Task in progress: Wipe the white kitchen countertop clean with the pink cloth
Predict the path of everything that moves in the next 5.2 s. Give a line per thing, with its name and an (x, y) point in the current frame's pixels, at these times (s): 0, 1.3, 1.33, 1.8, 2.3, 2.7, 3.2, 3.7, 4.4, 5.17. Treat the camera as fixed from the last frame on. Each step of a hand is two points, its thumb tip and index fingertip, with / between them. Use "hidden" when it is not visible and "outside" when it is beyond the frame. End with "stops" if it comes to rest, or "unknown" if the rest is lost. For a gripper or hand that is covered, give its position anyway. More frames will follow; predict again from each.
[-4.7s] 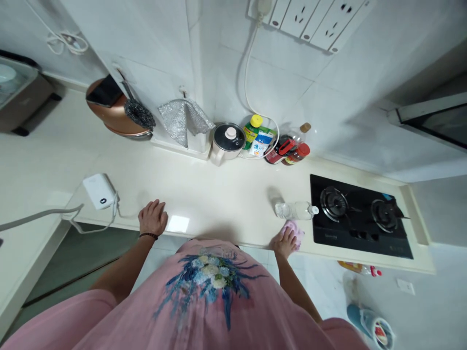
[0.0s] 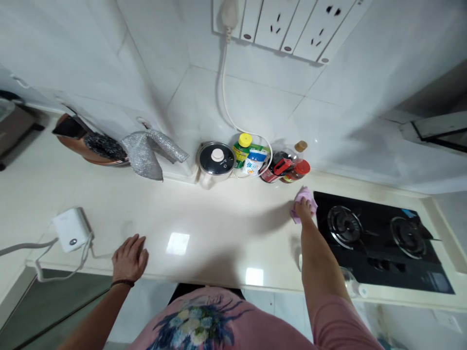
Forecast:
pink cloth: (305, 203) (296, 217) (291, 216) (227, 247) (257, 254) (244, 252) (287, 227) (239, 187) (309, 223) (282, 277)
right hand: (288, 197)/(294, 192) (286, 220)/(293, 214) (282, 220)/(289, 214) (222, 262)/(223, 245) (227, 266)/(233, 251) (233, 266)/(238, 249) (278, 227)/(283, 220) (231, 192)/(236, 183) (298, 220)/(307, 219) (284, 291)/(281, 286)

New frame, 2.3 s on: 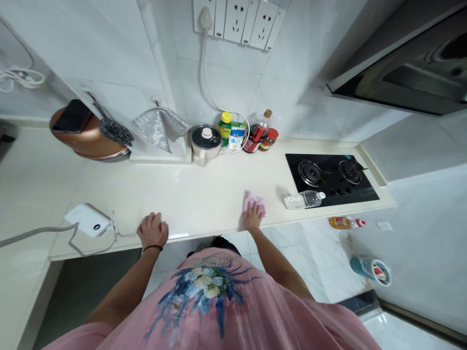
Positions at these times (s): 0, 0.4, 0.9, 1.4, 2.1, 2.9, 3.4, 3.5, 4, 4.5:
pink cloth: (254, 204) (244, 207) (271, 182) (228, 162) (286, 177) (274, 215) (303, 203) (287, 197) (292, 197) (283, 159)
clear plastic water bottle: (304, 200) (304, 200) (304, 200) (304, 200) (304, 200) (304, 200) (303, 198) (287, 189) (264, 174) (264, 174)
right hand: (233, 218)/(235, 208) (238, 218)/(238, 206) (264, 182)/(267, 178) (222, 166)/(225, 159) (278, 176)/(284, 175) (278, 222)/(275, 220) (310, 202)/(302, 201) (294, 196)/(288, 197) (282, 201)/(285, 195) (275, 164)/(276, 160)

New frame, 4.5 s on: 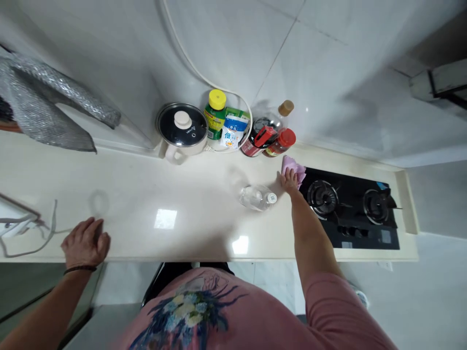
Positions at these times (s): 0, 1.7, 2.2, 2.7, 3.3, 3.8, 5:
pink cloth: (293, 171) hidden (222, 222) (210, 221) (193, 219) stops
clear plastic water bottle: (257, 198) (257, 198) (257, 198) (257, 198) (257, 198) (273, 210) (235, 193)

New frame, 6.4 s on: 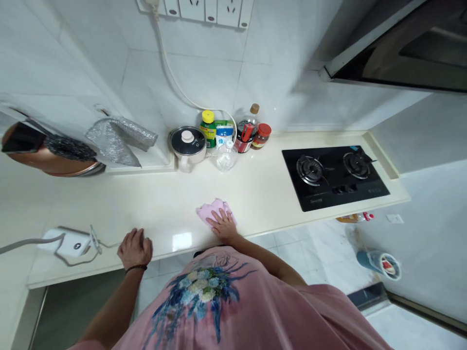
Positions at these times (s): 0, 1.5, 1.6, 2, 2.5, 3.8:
pink cloth: (215, 213) (257, 163) (250, 166) (240, 197) (237, 201) hidden
left hand: (146, 239)/(142, 229) (146, 239)/(143, 229) (146, 239)/(143, 230) (145, 239)/(144, 230) (146, 239)/(145, 229) (132, 281)/(128, 270)
right hand: (216, 227)/(211, 217) (238, 180)/(241, 175) (236, 180)/(240, 174) (237, 209)/(235, 198) (211, 206)/(214, 198) unknown

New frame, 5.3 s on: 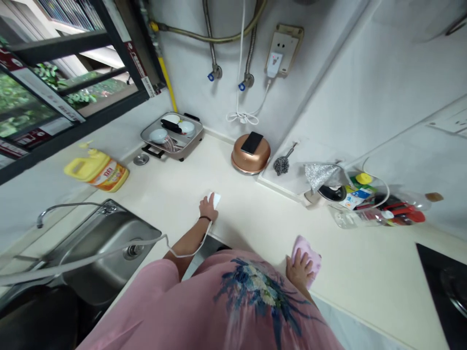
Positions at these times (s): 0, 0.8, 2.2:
pink cloth: (306, 261) (300, 227) (220, 227)
white power bank with cable: (214, 200) (180, 193) (180, 193)
right hand: (290, 256)/(299, 250) (286, 224)/(294, 223) (354, 217)/(365, 218)

